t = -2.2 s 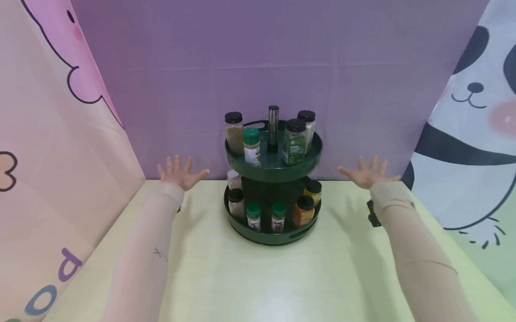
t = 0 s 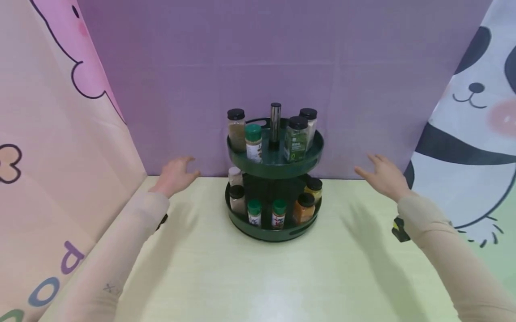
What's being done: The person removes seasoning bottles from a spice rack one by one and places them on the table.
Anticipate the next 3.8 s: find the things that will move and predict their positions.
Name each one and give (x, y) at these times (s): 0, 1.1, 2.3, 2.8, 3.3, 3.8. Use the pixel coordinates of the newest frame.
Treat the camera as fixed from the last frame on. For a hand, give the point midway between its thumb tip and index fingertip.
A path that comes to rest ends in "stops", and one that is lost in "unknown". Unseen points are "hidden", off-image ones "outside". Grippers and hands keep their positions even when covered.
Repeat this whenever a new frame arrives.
left hand: (198, 165) (224, 193) (229, 195) stops
right hand: (362, 161) (345, 198) (334, 197) (322, 189) (316, 190) (316, 192)

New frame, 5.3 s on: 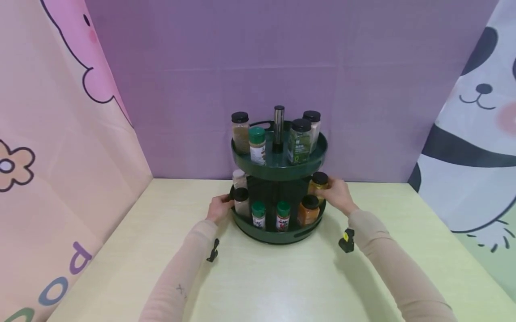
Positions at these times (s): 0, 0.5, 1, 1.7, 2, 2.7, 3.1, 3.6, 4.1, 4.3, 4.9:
yellow spice jar with black lid: (318, 187) (322, 183) (328, 182) (342, 183) (351, 184) (363, 188) (372, 190) (376, 193) (376, 198) (376, 199) (376, 204)
right hand: (317, 185) (320, 181) (328, 178) (341, 179) (350, 181) (362, 183) (372, 185) (375, 189) (377, 194) (377, 195) (377, 199)

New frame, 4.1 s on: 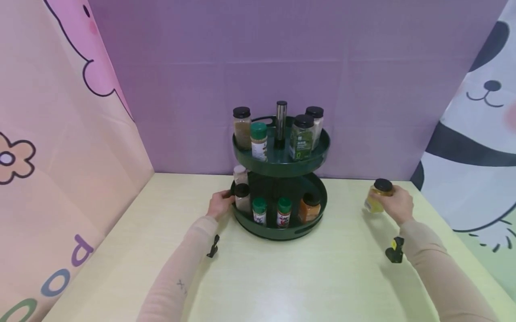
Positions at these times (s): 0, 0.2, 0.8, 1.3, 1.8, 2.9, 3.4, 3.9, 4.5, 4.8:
right hand: (379, 192) (379, 193) (379, 197) (380, 198) (380, 198) (382, 199) (383, 195) (386, 180) (357, 181) (343, 187)

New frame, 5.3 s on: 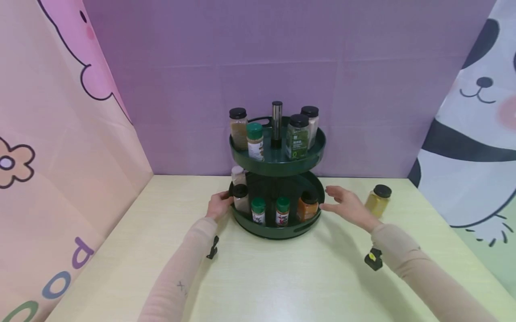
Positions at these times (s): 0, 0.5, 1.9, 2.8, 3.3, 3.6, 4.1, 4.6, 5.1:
orange spice jar with black lid: (307, 207) (307, 207) (308, 205) (309, 204) (310, 201) (313, 198) (318, 193) (323, 190) (335, 191)
right hand: (324, 195) (313, 202) (307, 202) (308, 200) (310, 197) (313, 193) (316, 188) (322, 186) (333, 187)

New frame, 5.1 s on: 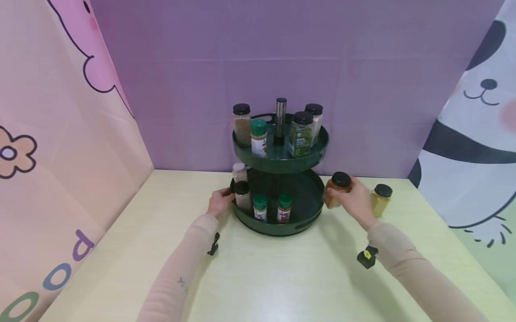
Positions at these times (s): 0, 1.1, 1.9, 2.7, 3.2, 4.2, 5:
orange spice jar with black lid: (336, 190) (359, 198) (378, 204) (389, 215) (389, 219) stops
right hand: (335, 186) (359, 194) (376, 201) (387, 210) (389, 214) stops

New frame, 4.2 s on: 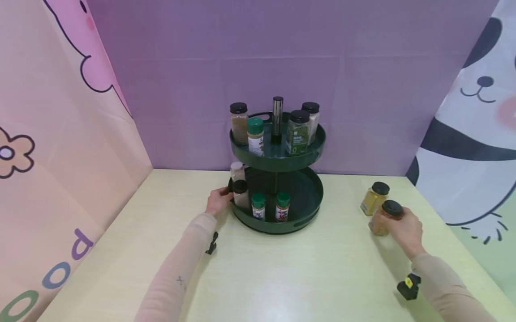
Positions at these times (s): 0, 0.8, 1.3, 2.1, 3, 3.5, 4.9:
right hand: (387, 213) (388, 212) (389, 208) (395, 194) (379, 183) (362, 188) (315, 196)

